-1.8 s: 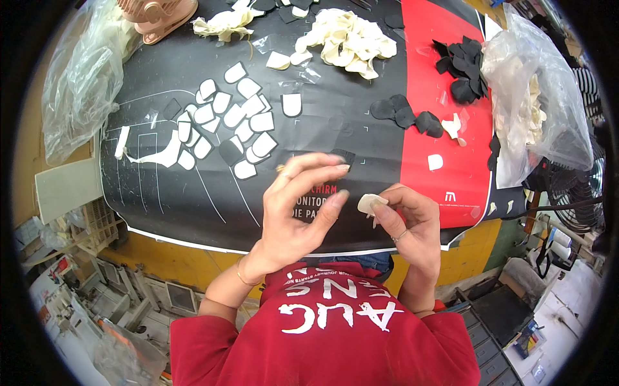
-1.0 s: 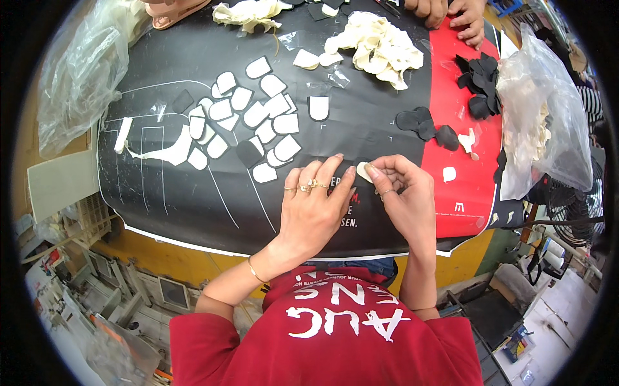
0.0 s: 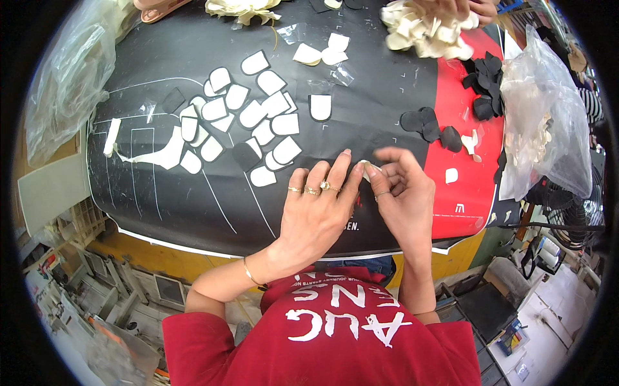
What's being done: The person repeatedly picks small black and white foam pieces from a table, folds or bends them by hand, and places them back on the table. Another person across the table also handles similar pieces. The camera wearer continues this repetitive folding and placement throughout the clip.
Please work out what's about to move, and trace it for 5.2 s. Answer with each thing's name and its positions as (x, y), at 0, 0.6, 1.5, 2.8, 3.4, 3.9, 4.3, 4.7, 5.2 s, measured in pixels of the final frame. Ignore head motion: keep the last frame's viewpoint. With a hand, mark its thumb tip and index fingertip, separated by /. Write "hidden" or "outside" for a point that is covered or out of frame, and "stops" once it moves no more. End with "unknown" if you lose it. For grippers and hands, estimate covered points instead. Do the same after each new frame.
black foam piece: hidden hidden hidden hidden hidden hidden hidden (470, 173) (429, 146)
clump of black foam pieces: (427, 124) (427, 124) (412, 116) (405, 206) (394, 185) (382, 173) (398, 207) (387, 177) (373, 167)
left hand: (344, 196)/(356, 168) (340, 193)/(355, 166) (352, 204)/(354, 163) (377, 200)/(377, 222) (385, 194)/(372, 195) (391, 210)/(384, 207) (390, 216)/(387, 211) (389, 233)/(383, 233) (354, 194)/(349, 195)
right hand: (368, 169)/(379, 153) (378, 166)/(402, 148) (403, 123)/(413, 106) (404, 197)/(412, 192) (388, 211)/(403, 190) (399, 201)/(402, 187) (386, 235)/(408, 206) (477, 164)/(465, 166) (427, 150)/(436, 125)

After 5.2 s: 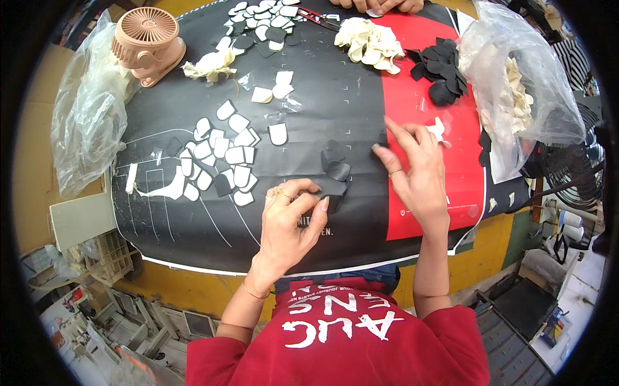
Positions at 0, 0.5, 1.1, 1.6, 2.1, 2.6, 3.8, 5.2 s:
black foam piece: hidden (272, 178) (307, 171) stops
black foam piece: hidden hidden hidden hidden (401, 125) (355, 94) stops
black foam piece: hidden hidden hidden hidden hidden hidden (379, 182) (327, 130)
clump of black foam pieces: (335, 176) (362, 178) (355, 183) (338, 188) (341, 203) (345, 212) (360, 214) (358, 197)
left hand: (323, 203)/(319, 204) (259, 175)/(269, 178) (344, 200)/(344, 182) (325, 203)/(325, 195) (329, 223)/(328, 216) (331, 221)/(336, 214) (376, 212)/(376, 202) (366, 201)/(364, 183)
right hand: (384, 149)/(388, 124) (362, 198)/(369, 186) (363, 188)/(359, 174) (347, 228)/(384, 171) (407, 118)/(403, 112) (348, 218)/(350, 205) (401, 164)/(397, 162) (395, 215)/(409, 192)

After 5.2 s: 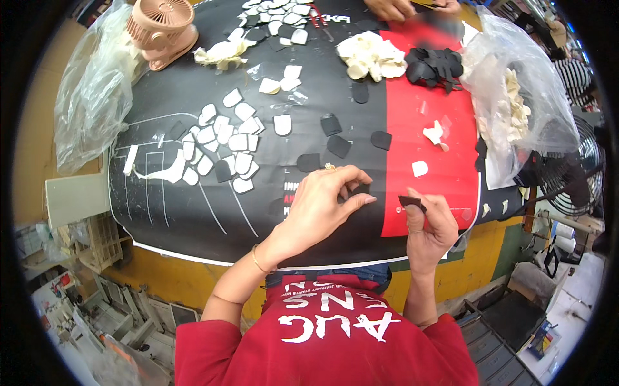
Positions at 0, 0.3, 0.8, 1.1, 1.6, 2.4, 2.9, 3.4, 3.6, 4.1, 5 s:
white foam piece: (420, 168) (420, 168) (420, 168) (420, 168) (420, 168) (420, 168) (420, 168) (411, 180) (407, 185) (385, 211) (382, 197)
black foam piece: hidden hidden (404, 197) (383, 165) (357, 180) (390, 113) stops
black foam piece: hidden hidden (380, 210) (360, 193) (343, 178) (339, 104) (332, 98) stops
clump of black foam pieces: (356, 191) (377, 199) hidden hidden hidden hidden hidden hidden hidden hidden hidden
left hand: (364, 195)/(362, 178) (364, 203)/(364, 207) (368, 225)/(363, 219) (350, 209)/(342, 208) (345, 182)/(358, 201) (334, 111)/(344, 101) (324, 138)/(333, 118) (363, 232)/(372, 218) (360, 227)/(366, 212) (367, 219)/(375, 207) (363, 212)/(373, 196)
right hand: (392, 211)/(406, 189) (380, 206)/(383, 182) (405, 190)/(399, 179) (387, 161)/(381, 155) (366, 175)/(369, 167) (421, 125)/(427, 111) (480, 199)/(482, 198) (410, 168)/(422, 167) (404, 190)/(415, 190) (383, 208)/(398, 206) (379, 214)/(380, 207)

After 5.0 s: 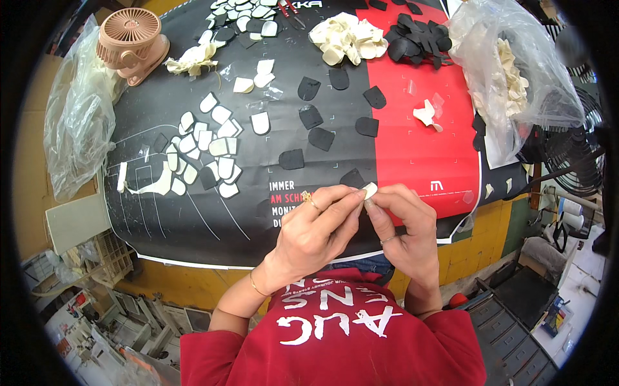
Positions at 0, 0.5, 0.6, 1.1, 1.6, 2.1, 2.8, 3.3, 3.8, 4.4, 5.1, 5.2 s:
white foam piece: (369, 190) (370, 192) (369, 191) (366, 195) (364, 195) (367, 189) (476, 146) stops
small clump of white foam pieces: (426, 114) (426, 114) (426, 114) (426, 114) (426, 114) (426, 114) (423, 115) (374, 189) (377, 210) (455, 138) stops
white foam piece: hidden hidden hidden hidden hidden hidden hidden hidden hidden (389, 189) (361, 206) (359, 205)
left hand: (352, 207)/(360, 190) (353, 209)/(360, 191) (353, 208)/(360, 190) (352, 208)/(357, 193) (351, 207)/(356, 195) (351, 206)/(361, 187) (367, 216)/(378, 196) (375, 203)/(378, 181) (383, 222)/(382, 213) (382, 206)/(388, 193) (346, 215)/(357, 199) (344, 214)/(353, 196)
right hand: (370, 207)/(370, 199) (369, 205)/(371, 201) (370, 205)/(372, 200) (367, 206)/(369, 199) (364, 209)/(368, 204) (368, 203)/(371, 197) (431, 138)/(438, 128) (392, 205)/(396, 194) (419, 191)/(422, 182) (384, 205)/(389, 191) (364, 210)/(366, 197) (363, 208)/(365, 197)

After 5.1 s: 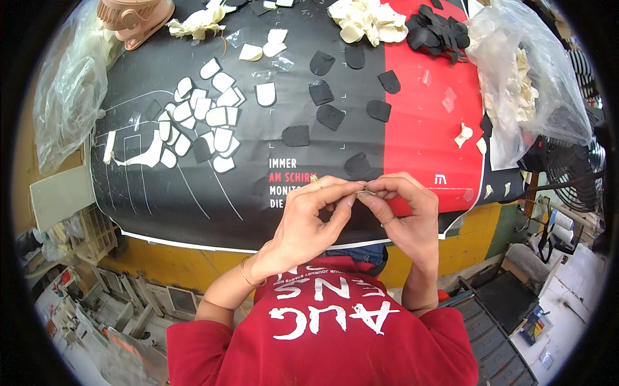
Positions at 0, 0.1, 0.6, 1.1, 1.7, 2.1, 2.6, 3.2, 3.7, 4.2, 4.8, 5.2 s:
white foam piece: (365, 192) (363, 191) (357, 168) (354, 169) (356, 168) (353, 163) (356, 164) (358, 160) (306, 129) (247, 98) stops
black foam piece: (389, 82) (389, 82) (389, 82) (389, 82) (389, 82) (389, 82) (389, 82) (389, 82) (389, 82) (390, 79) (378, 103) (369, 121)
black foam piece: (357, 165) (357, 165) (350, 175) (350, 177) (351, 175) (352, 174) (356, 172) (356, 166) (305, 134) (248, 101) stops
left hand: (348, 200)/(361, 185) (346, 199)/(357, 181) (332, 199)/(345, 176) (333, 197)/(346, 176) (335, 197)/(348, 168) (331, 196)/(344, 167) (331, 192)/(345, 165) (359, 171)/(350, 155) (259, 116)/(255, 101) (336, 190)/(338, 176) (364, 194)/(375, 151) (347, 194)/(354, 160)
right hand: (368, 197)/(371, 183) (367, 195)/(370, 183) (364, 166)/(364, 163) (363, 168)/(367, 164) (361, 170)/(364, 164) (356, 163)/(371, 151) (369, 151)/(382, 138) (368, 148)/(379, 140) (421, 127)/(427, 120) (390, 80)/(393, 68) (406, 146)/(409, 140) (478, 147)/(486, 144)

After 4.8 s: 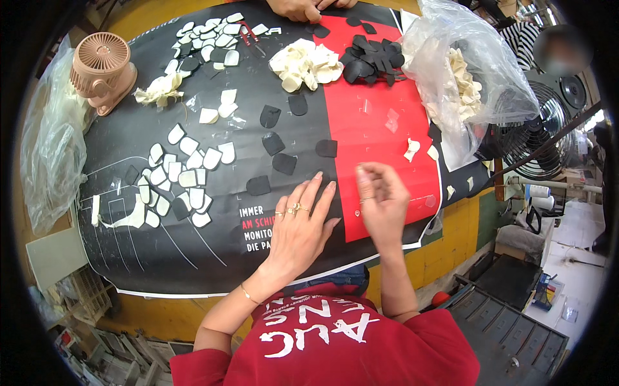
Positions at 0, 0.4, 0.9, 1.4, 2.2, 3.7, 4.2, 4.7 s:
small clump of white foam pieces: (412, 149) (412, 149) (405, 152) (360, 173) (324, 206) (379, 131) stops
white foam piece: hidden hidden hidden hidden hidden (344, 194) (322, 195) (314, 193)
black foam piece: (327, 140) (321, 158) (313, 181) (309, 195) hidden hidden (308, 200) (307, 200)
left hand: (331, 223)/(331, 184) (315, 227)/(314, 196) (312, 195)/(307, 181) (305, 205)/(293, 198) (323, 212)/(326, 212) (302, 203)/(302, 187) (303, 218)/(301, 204) (304, 220)/(302, 204)
right hand: (359, 173)/(361, 167) (429, 155)/(437, 149) (412, 151)/(412, 154) (370, 182)/(377, 174) (336, 212)/(335, 201) (344, 195)/(343, 186) (323, 194)/(320, 176) (316, 192)/(315, 165)

